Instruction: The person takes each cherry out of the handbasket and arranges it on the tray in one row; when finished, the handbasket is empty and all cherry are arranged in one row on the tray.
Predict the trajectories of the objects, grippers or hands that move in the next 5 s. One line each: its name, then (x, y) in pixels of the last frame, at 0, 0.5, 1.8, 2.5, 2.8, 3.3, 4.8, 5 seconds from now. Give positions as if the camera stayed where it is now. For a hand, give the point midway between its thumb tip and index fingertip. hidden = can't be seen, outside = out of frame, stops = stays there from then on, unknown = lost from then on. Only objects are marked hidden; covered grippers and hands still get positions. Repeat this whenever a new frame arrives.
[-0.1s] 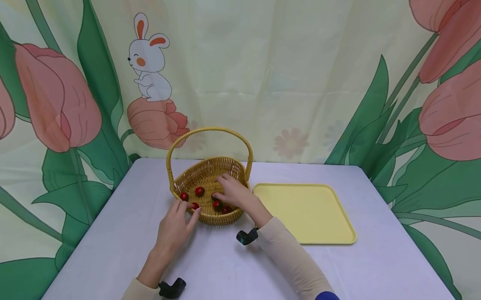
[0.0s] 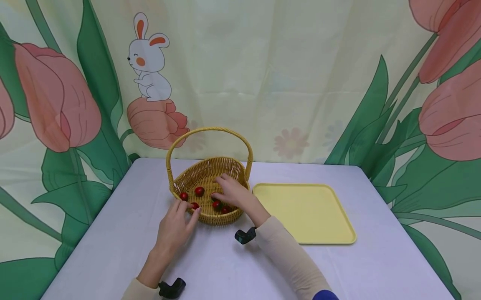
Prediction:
red cherry: hidden (215, 195) (223, 183) (246, 181) (260, 176) (266, 179) (261, 191) (261, 192)
right hand: (214, 189) (213, 198) (222, 186) (245, 184) (259, 179) (267, 181) (263, 187) (263, 182)

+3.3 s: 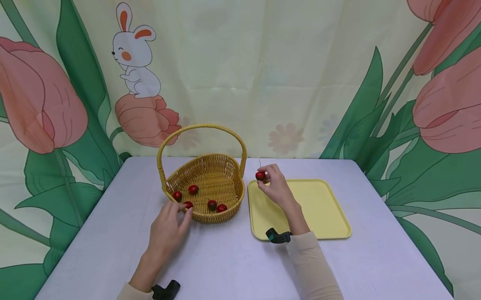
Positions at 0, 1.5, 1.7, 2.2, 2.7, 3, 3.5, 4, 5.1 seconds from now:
red cherry: (261, 176) (256, 188) stops
red cherry: (222, 208) (222, 208) (222, 208) (222, 208) (222, 208) (222, 208) hidden hidden (214, 193)
right hand: (261, 177) (258, 184) (257, 179) (246, 177) (226, 186) (219, 193) (213, 203) (215, 207) (212, 197)

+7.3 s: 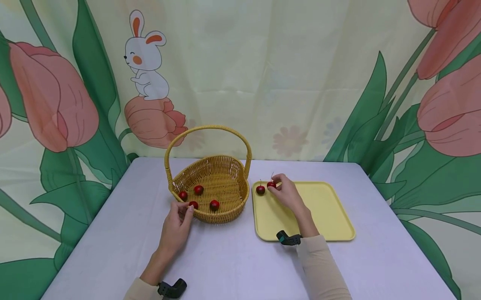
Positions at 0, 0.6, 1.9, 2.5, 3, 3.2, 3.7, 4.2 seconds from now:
right hand: (273, 184) (273, 188) (270, 178) (255, 173) (234, 178) (227, 180) (215, 187) (210, 198)

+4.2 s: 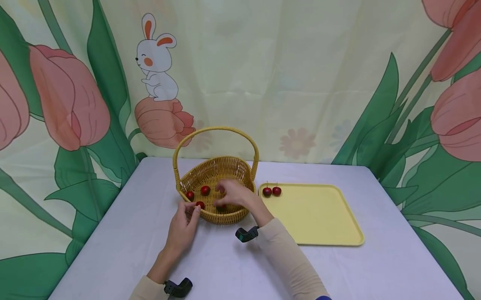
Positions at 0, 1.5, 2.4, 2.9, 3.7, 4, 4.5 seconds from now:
red cherry: (221, 207) (226, 189) (256, 183) (273, 179) (287, 187) stops
right hand: (216, 199) (225, 192) (256, 186) (274, 181) (288, 188) stops

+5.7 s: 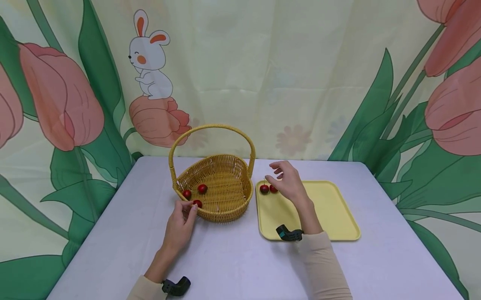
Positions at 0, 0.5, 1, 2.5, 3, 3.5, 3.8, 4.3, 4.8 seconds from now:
red cherry: (202, 189) (202, 189) (202, 189) (203, 190) (207, 191) (215, 185) (222, 183) (240, 182) (258, 179)
right hand: (270, 173) (247, 174) (222, 179) (203, 194) (207, 195) (214, 189) (221, 186) (239, 185) (257, 181)

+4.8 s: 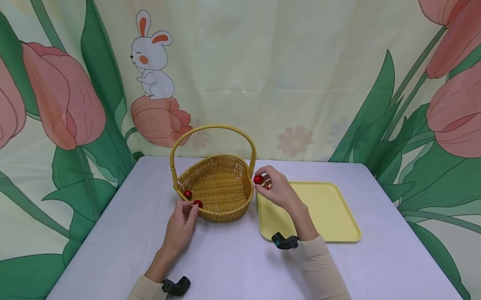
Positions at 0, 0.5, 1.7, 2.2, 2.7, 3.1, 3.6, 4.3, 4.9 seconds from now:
red cherry: (259, 179) (278, 174) (294, 186) stops
right hand: (258, 182) (279, 176) (296, 187) (296, 187) (295, 177) (284, 170) (256, 171) (223, 180) (205, 196)

